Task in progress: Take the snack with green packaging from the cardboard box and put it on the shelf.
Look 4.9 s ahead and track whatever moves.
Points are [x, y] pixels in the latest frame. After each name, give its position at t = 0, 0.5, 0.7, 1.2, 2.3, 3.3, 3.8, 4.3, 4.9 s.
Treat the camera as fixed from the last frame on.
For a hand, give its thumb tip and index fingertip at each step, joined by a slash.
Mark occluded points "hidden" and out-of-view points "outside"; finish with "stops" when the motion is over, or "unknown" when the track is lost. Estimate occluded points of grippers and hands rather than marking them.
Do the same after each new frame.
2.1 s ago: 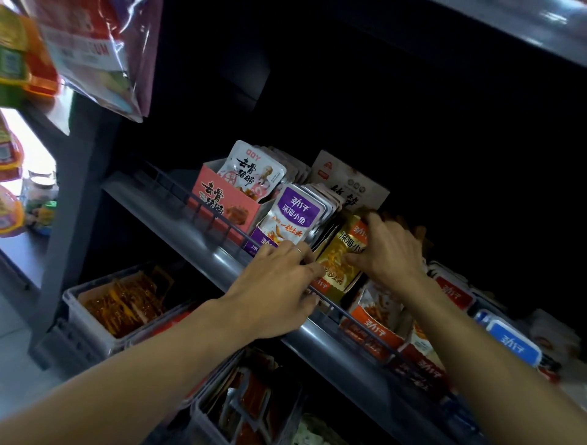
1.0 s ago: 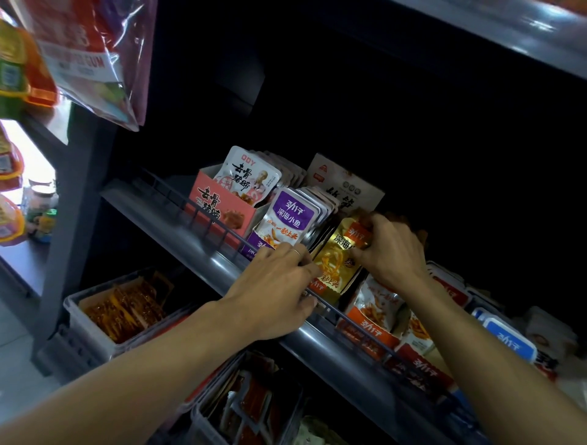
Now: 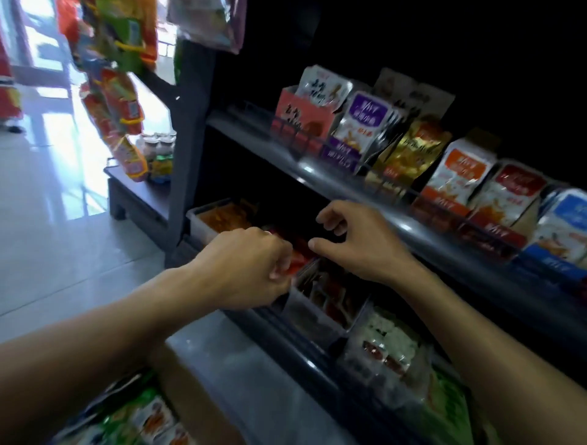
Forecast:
bunch of red snack packets: hidden outside outside outside outside [152, 404] [289, 375] [425, 427] outside
red snack packet: hidden hidden hidden hidden outside [195, 380] [322, 353] [498, 378] outside
left hand: [295, 275]/[283, 270] outside outside outside outside [185, 387]/[191, 389] [316, 378]/[321, 368] [487, 411]/[469, 393] outside
right hand: [306, 240]/[314, 223] [148, 428]/[152, 396] outside outside outside [204, 344]/[200, 360] [326, 319]/[344, 296] [516, 331]/[518, 330] outside

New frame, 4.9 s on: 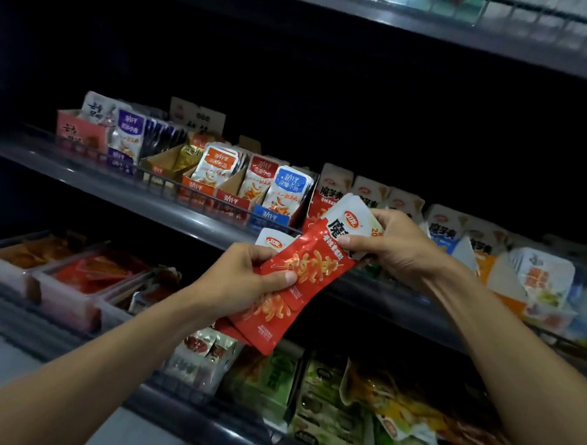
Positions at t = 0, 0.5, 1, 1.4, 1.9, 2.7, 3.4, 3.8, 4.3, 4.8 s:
bunch of red snack packets: [261, 303] [273, 215] [263, 200] [265, 202] [264, 203] [282, 198] [316, 200] [358, 161] [330, 192] [327, 201]
red snack packet: [321, 252] [364, 172] [334, 189] [329, 201] [330, 203] [323, 199] [323, 199] [323, 199] hidden hidden
left hand: [299, 277]/[297, 275] [289, 207]/[284, 197] [278, 192]/[272, 180] [281, 192]/[275, 182] [282, 193]/[275, 184] [294, 196]/[253, 142] [310, 222]/[311, 200] [315, 199]/[310, 179] [319, 224]/[323, 206] [318, 223]/[321, 207]
right hand: [336, 243]/[339, 230] [376, 163]/[383, 158] [339, 181]/[346, 173] [330, 203]/[338, 176] [328, 203]/[344, 185] [309, 174]/[308, 173] [329, 177]/[338, 183] [364, 156]/[375, 145] [331, 189]/[338, 172] [326, 201]/[335, 166]

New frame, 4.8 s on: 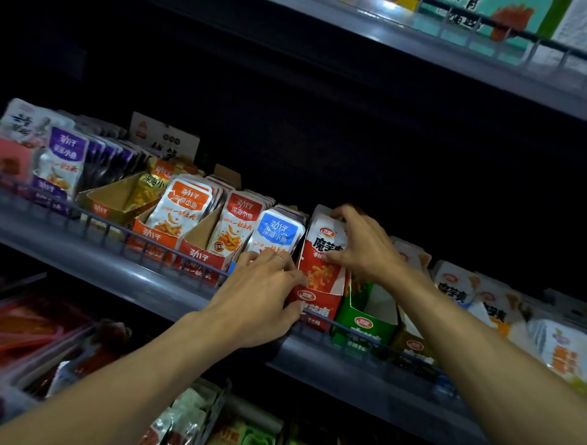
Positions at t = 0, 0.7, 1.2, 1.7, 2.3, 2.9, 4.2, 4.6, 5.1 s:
left hand: [313, 295]/[316, 269] [305, 290]/[308, 265] [92, 391]/[102, 355] outside unknown
right hand: [320, 255]/[331, 213] [317, 247]/[338, 207] [117, 294]/[144, 259] outside unknown

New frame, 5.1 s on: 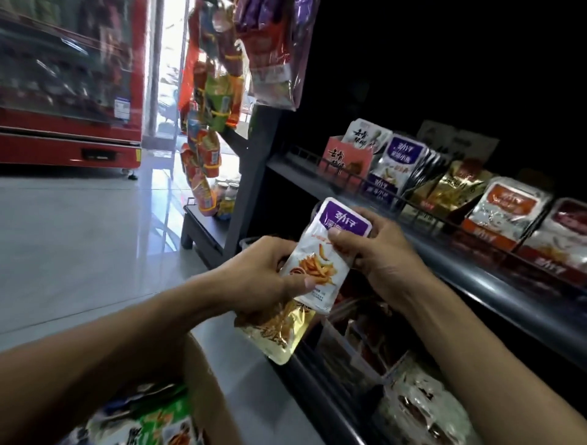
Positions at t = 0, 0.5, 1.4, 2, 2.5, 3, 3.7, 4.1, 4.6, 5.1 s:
gold snack packet: [278, 323] [322, 205] [333, 190] [333, 185] [347, 183] [407, 182] [485, 161] [466, 164] [451, 186] [448, 192]
bunch of purple snack packets: [326, 255] [367, 170] [397, 156] [394, 161] stops
left hand: [317, 279]/[316, 275] [345, 190]/[339, 188] [346, 186]/[340, 185] [347, 182]/[342, 179] [353, 180]/[355, 160] [415, 190]/[407, 165] [450, 196]/[448, 201] [443, 207]/[447, 185] [438, 210]/[444, 190] [438, 210]/[445, 188]
right hand: [325, 235]/[332, 213] [372, 158]/[380, 150] [399, 144]/[408, 122] [402, 147]/[414, 143] [397, 149]/[416, 146] [422, 174]/[423, 172] [513, 150]/[513, 149] [487, 138]/[489, 136] [457, 177]/[469, 171] [444, 200]/[467, 173]

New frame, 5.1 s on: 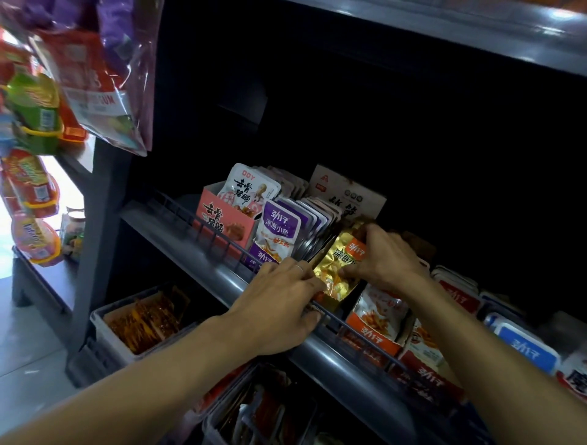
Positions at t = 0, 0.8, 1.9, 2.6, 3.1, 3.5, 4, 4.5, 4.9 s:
left hand: [326, 307]/[334, 272] [326, 307]/[334, 271] outside unknown
right hand: [336, 271]/[358, 237] [342, 259]/[360, 221] outside/[110, 433] outside outside outside outside outside outside

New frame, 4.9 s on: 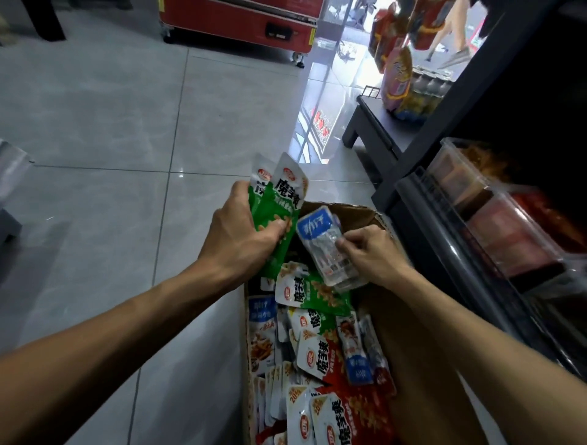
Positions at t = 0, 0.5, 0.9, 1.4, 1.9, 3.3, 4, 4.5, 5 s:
bunch of green snack packets: [275, 213] [385, 211] [471, 262] outside outside hidden hidden hidden hidden
bunch of blue snack packets: [328, 248] [420, 208] [540, 235] outside hidden hidden hidden hidden hidden
left hand: [284, 216]/[265, 181] [408, 214]/[416, 234] [527, 234]/[524, 249] outside unknown
right hand: [335, 238]/[334, 252] [420, 205]/[417, 206] [562, 219]/outside outside unknown

